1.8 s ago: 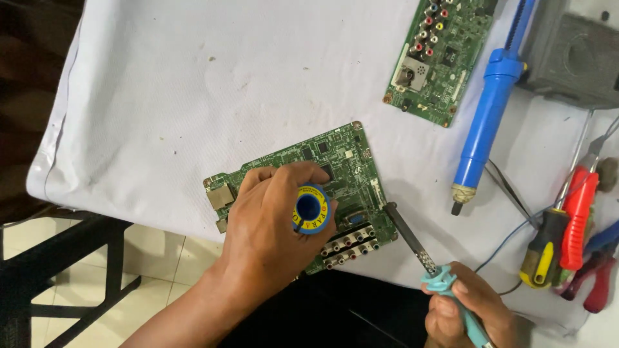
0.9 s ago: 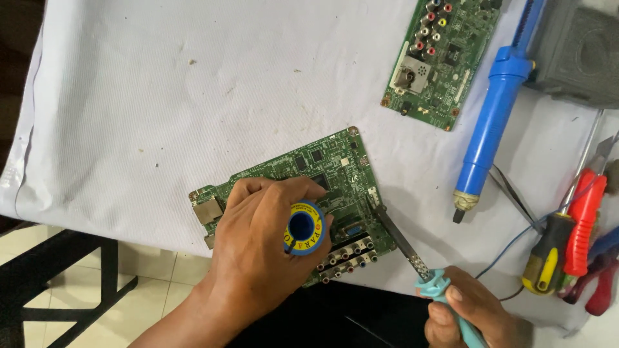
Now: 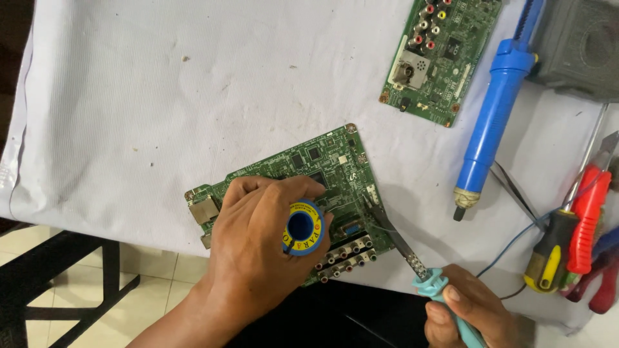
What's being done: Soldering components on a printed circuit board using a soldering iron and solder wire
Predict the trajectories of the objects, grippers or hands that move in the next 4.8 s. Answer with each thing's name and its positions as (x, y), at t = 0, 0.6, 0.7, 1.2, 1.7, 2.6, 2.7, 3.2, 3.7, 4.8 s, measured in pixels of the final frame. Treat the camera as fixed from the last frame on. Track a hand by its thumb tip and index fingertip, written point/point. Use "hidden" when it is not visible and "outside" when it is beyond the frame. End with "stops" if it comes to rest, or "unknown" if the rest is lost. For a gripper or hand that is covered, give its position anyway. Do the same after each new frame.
right hand: (441, 302)/(453, 277) (441, 297)/(452, 287) (439, 295)/(444, 299) (439, 303)/(450, 278) (439, 304)/(451, 280) (440, 307)/(455, 282) (442, 308)/(454, 287) (442, 306)/(453, 285) (442, 308)/(455, 281) (441, 307)/(452, 285)

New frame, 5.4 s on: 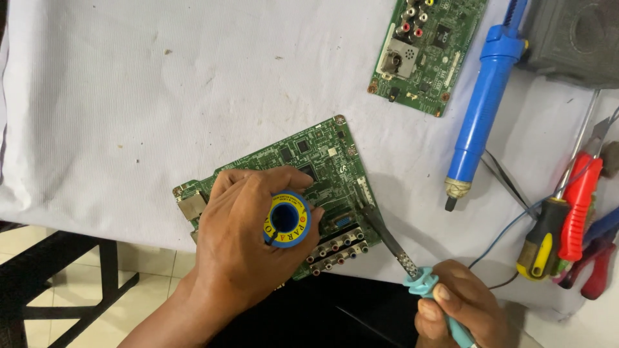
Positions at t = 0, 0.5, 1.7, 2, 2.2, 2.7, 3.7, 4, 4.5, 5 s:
blue solder wire spool with yellow label: (285, 219) (285, 219) (288, 211) (293, 219) (306, 217) (305, 204) (298, 203) stops
soldering iron with teal handle: (421, 282) (423, 281) (535, 311) (489, 291) (461, 307) (438, 293) (433, 288) (432, 283) (430, 283) (426, 285)
left hand: (320, 208)/(299, 180) (319, 209)/(300, 180) (318, 216)/(304, 178) (323, 223)/(305, 182) (325, 228)/(321, 183) (325, 219)/(322, 169) (316, 217)/(312, 171) (314, 221)/(313, 169) stops
right hand: (433, 296)/(442, 273) (433, 299)/(442, 278) (501, 315)/(483, 335) (522, 297)/(487, 274) (465, 320)/(472, 326) (454, 312)/(459, 299) (445, 304)/(453, 288) (440, 303)/(451, 283) (440, 311)/(447, 285) (440, 312)/(445, 291)

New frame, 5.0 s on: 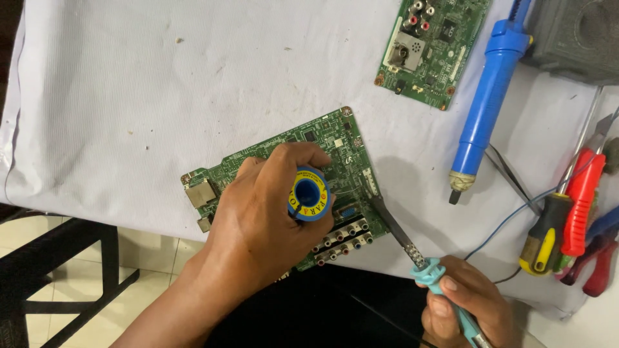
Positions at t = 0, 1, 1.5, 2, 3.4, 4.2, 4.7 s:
soldering iron with teal handle: (428, 273) (426, 272) (468, 272) (518, 303) (435, 276) (432, 275) (430, 274)
right hand: (442, 299)/(448, 278) (441, 294)/(444, 274) (491, 296)/(478, 299) outside/(568, 336) (449, 298)/(454, 280) (442, 291)/(450, 281) (441, 294)/(449, 279)

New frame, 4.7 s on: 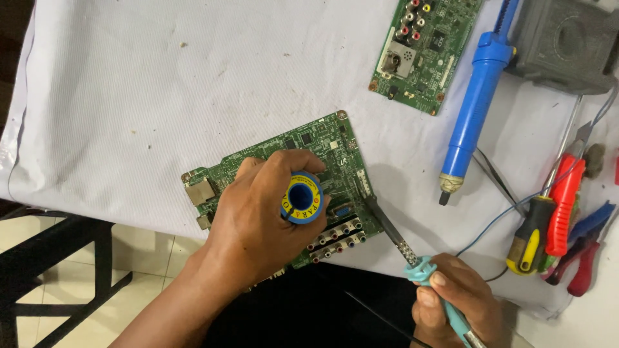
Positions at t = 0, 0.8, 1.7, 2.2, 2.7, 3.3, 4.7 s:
soldering iron with teal handle: (420, 271) (419, 271) (418, 270) (419, 270) (418, 271) (421, 271) outside
right hand: (430, 290)/(436, 276) (430, 288)/(436, 275) (427, 290)/(434, 275) (430, 290)/(436, 278) (428, 290)/(437, 276) (430, 288)/(436, 280) outside

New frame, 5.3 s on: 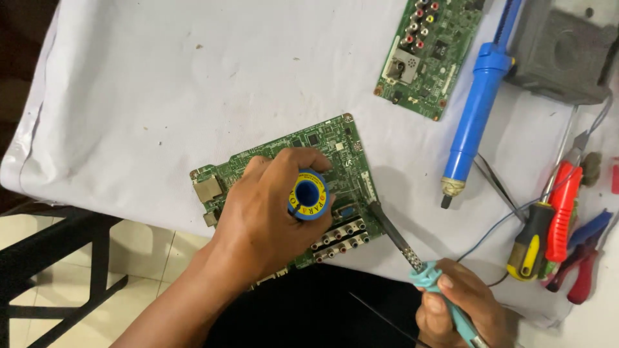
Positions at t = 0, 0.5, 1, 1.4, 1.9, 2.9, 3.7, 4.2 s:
right hand: (435, 296)/(445, 269) (431, 290)/(439, 265) (444, 290)/(447, 268) (434, 287)/(439, 268) (436, 290)/(439, 272) (436, 286)/(437, 268) (454, 280)/(437, 275) (441, 287)/(450, 273)

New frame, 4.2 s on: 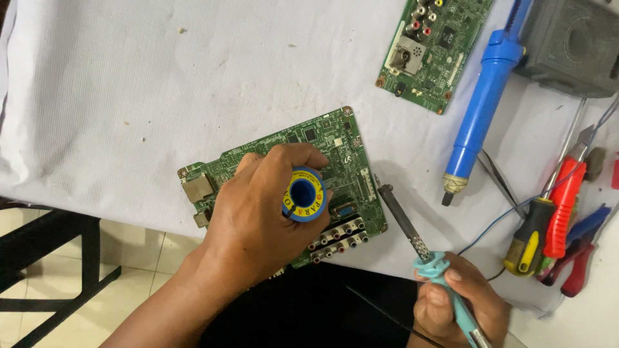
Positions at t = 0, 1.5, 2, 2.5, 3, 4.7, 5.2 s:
blue solder wire spool with yellow label: (304, 194) (306, 193) (304, 192) (306, 192) (304, 193) (190, 272) (135, 221)
soldering iron with teal handle: (431, 267) (419, 260) (421, 260) (425, 263) (419, 263) hidden hidden
left hand: (321, 202)/(318, 161) (326, 193)/(318, 161) (326, 193)/(316, 160) (326, 195)/(318, 161) (319, 204)/(317, 162) (284, 226)/(252, 146) (220, 162)/(184, 104)
right hand: (443, 288)/(452, 272) (429, 280)/(435, 266) (431, 283)/(437, 269) (438, 284)/(443, 269) (432, 283)/(436, 269) unknown

